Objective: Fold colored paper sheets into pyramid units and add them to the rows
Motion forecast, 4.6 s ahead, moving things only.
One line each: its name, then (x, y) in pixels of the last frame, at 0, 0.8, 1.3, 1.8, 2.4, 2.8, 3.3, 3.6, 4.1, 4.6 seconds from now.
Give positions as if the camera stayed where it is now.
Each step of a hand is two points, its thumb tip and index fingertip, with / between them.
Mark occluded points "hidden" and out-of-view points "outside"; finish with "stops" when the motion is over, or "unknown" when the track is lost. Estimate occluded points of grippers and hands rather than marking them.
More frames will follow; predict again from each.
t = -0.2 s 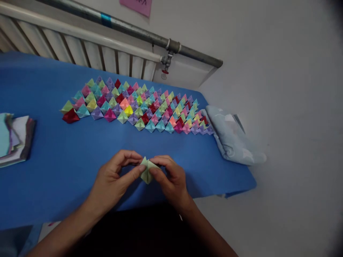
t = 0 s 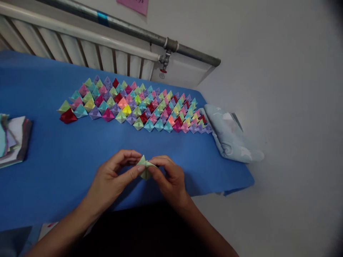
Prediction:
left hand: (143, 166)/(140, 158) (143, 163)/(143, 164) (141, 156)/(138, 160) (141, 156)/(134, 162) (136, 158)/(139, 157) (137, 166)/(142, 167) (137, 174)/(139, 168) (138, 171)/(139, 167) (137, 170)/(140, 168) (138, 166)/(136, 168)
right hand: (150, 167)/(147, 166) (146, 164)/(145, 171) (141, 173)/(143, 179) (140, 174)/(144, 181) (142, 165)/(144, 156) (151, 163)/(147, 164) (147, 173)/(142, 170) (146, 171)/(143, 168) (147, 167)/(144, 168) (148, 165)/(147, 166)

